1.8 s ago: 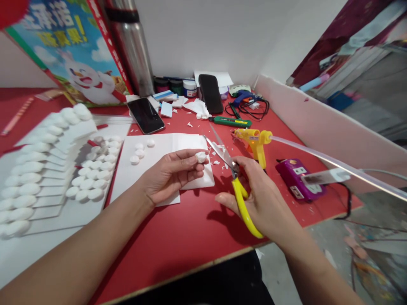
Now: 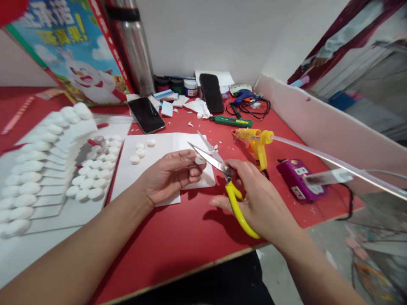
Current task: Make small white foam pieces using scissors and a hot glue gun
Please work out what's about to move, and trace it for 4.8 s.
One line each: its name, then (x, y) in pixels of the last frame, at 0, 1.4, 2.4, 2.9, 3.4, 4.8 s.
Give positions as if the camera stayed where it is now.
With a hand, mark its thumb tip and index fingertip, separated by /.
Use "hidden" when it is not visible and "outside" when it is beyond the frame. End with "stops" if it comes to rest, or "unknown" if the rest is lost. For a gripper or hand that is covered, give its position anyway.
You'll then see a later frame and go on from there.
yellow and red handled scissors: (230, 180) (230, 181) (236, 173) (239, 176) (227, 182) (225, 164)
small white foam disc: (200, 159) (201, 156) (202, 155) (205, 158) hidden (196, 151)
left hand: (201, 160)/(201, 160) (203, 161)/(198, 150) (202, 161)/(202, 149) (207, 162)/(205, 152) (208, 163)/(204, 151) (197, 149)/(201, 144)
right hand: (210, 197)/(225, 167) (208, 200)/(226, 167) (216, 181)/(233, 166) (217, 186)/(233, 166) (205, 197)/(225, 168) (224, 164)/(230, 167)

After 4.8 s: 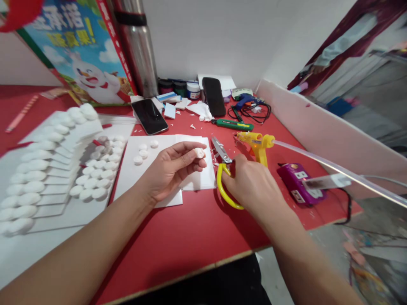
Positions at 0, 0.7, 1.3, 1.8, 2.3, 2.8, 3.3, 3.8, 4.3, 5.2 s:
yellow and red handled scissors: (227, 167) (221, 177) stops
small white foam disc: (200, 153) (191, 151) (194, 150) (193, 151) (146, 126) (149, 148) (150, 144) hidden hidden hidden
white tissue sheet: (200, 175) (200, 175) (200, 175) (200, 175) (200, 175) (200, 175) (200, 175) (200, 175) (200, 175) (195, 159)
left hand: (202, 152)/(205, 147) (198, 156)/(201, 146) (199, 150)/(197, 147) (195, 156)/(201, 147) (152, 128)/(149, 123) (158, 151)/(155, 149) (160, 152)/(157, 144) (163, 148)/(162, 149) (159, 147)/(157, 147) (173, 130)/(175, 142)
right hand: (226, 167)/(231, 169) (190, 148)/(194, 151) (192, 149)/(196, 148) (190, 150)/(195, 151) (202, 140)/(207, 146) (200, 140)/(206, 145) (200, 140)/(207, 145) (200, 141)/(206, 147) (196, 153)/(196, 156) (201, 158)/(201, 164)

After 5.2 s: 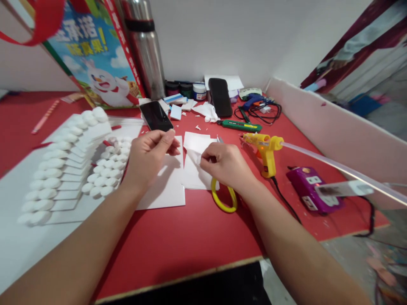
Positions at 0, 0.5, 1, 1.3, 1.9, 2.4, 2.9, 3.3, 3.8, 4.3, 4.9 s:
white tissue sheet: (198, 160) (251, 100) (187, 140) (190, 149) (195, 162) (192, 159) (191, 158) (201, 158) (207, 163) (205, 163) (203, 162)
left hand: (176, 131)/(179, 144) (197, 149)/(192, 154) (182, 139)/(176, 125) (189, 145)/(183, 129) (184, 141)/(179, 140) (182, 139)/(177, 139) (184, 138)/(180, 139) (186, 143)/(184, 145) (178, 144)/(183, 141) (188, 149)/(186, 134) (189, 150)/(182, 149)
right hand: (205, 160)/(204, 166) (251, 123)/(250, 125) (210, 140)/(212, 142) (208, 131)/(208, 131) (204, 139)/(206, 149) (209, 138)/(209, 143) (194, 153)/(198, 152) (201, 150)/(201, 143) (210, 144)/(207, 143) (204, 145)/(201, 136) (200, 159)/(206, 148)

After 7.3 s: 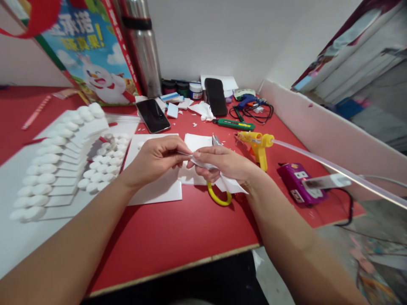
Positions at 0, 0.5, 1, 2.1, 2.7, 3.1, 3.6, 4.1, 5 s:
white tissue sheet: (216, 173) (219, 177) (221, 183) (219, 186) (216, 185) (186, 155) (218, 184) (217, 186) (213, 174)
left hand: (192, 155)/(192, 157) (190, 150)/(193, 149) (192, 161)/(189, 172) (191, 158)/(187, 168) (192, 153)/(186, 166) (186, 153)/(185, 163) (195, 151)/(188, 159) (183, 157)/(185, 160) (194, 156)/(195, 162)
right hand: (192, 155)/(191, 167) (196, 153)/(201, 161) (195, 161)/(198, 168) (195, 160)/(200, 169) (197, 155)/(200, 166) (194, 157)/(193, 162) (197, 149)/(200, 157) stops

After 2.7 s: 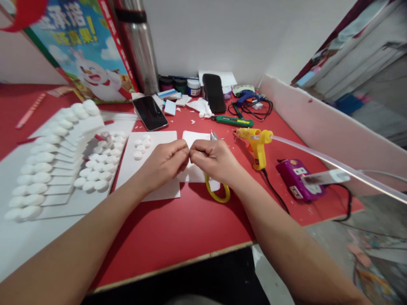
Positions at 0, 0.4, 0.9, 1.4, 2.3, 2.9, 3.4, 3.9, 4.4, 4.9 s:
white tissue sheet: (214, 182) (183, 153) (217, 181) (216, 183) (211, 171) (211, 167) (216, 170) stops
left hand: (190, 150)/(183, 163) (184, 151)/(182, 160) (193, 148)/(186, 157) (181, 154)/(183, 157) (192, 153)/(193, 159) (188, 146)/(195, 151) (188, 147)/(196, 150) (186, 144)/(192, 148) (188, 145)/(194, 150) (190, 147)/(195, 155)
right hand: (195, 153)/(198, 163) (191, 154)/(191, 160) (195, 146)/(197, 154) (189, 149)/(194, 158) (193, 147)/(195, 155) (196, 139)/(191, 147) (192, 144)/(199, 146) (186, 149)/(195, 151) (193, 141)/(190, 147) (192, 146)/(196, 148)

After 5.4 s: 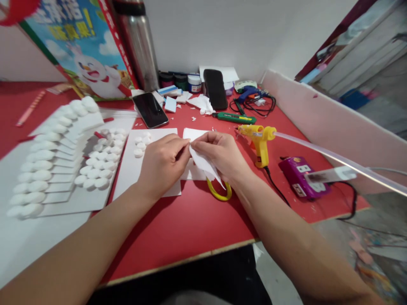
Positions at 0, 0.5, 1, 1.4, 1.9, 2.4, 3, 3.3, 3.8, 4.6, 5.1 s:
white tissue sheet: (206, 165) (207, 164) (207, 160) (214, 162) (218, 165) (213, 171) (214, 172) (213, 174) (212, 174) (214, 165) (208, 172)
left hand: (189, 145)/(192, 154) (193, 140)/(198, 144) (189, 140)/(194, 142) (190, 141)/(195, 142) (191, 139)/(192, 138) (189, 142)/(194, 144) (192, 142)/(198, 143) (189, 141)/(192, 142) (190, 145)/(199, 145) (189, 139)/(190, 139) (190, 141)/(192, 141)
right hand: (191, 144)/(197, 146) (192, 140)/(197, 143) (196, 123)/(198, 136) (194, 131)/(193, 146) (188, 140)/(197, 142) (192, 144)/(197, 148) (189, 141)/(195, 146) (187, 140)/(197, 146) (192, 141)/(199, 148) (185, 143)/(195, 142) (190, 142)/(193, 153)

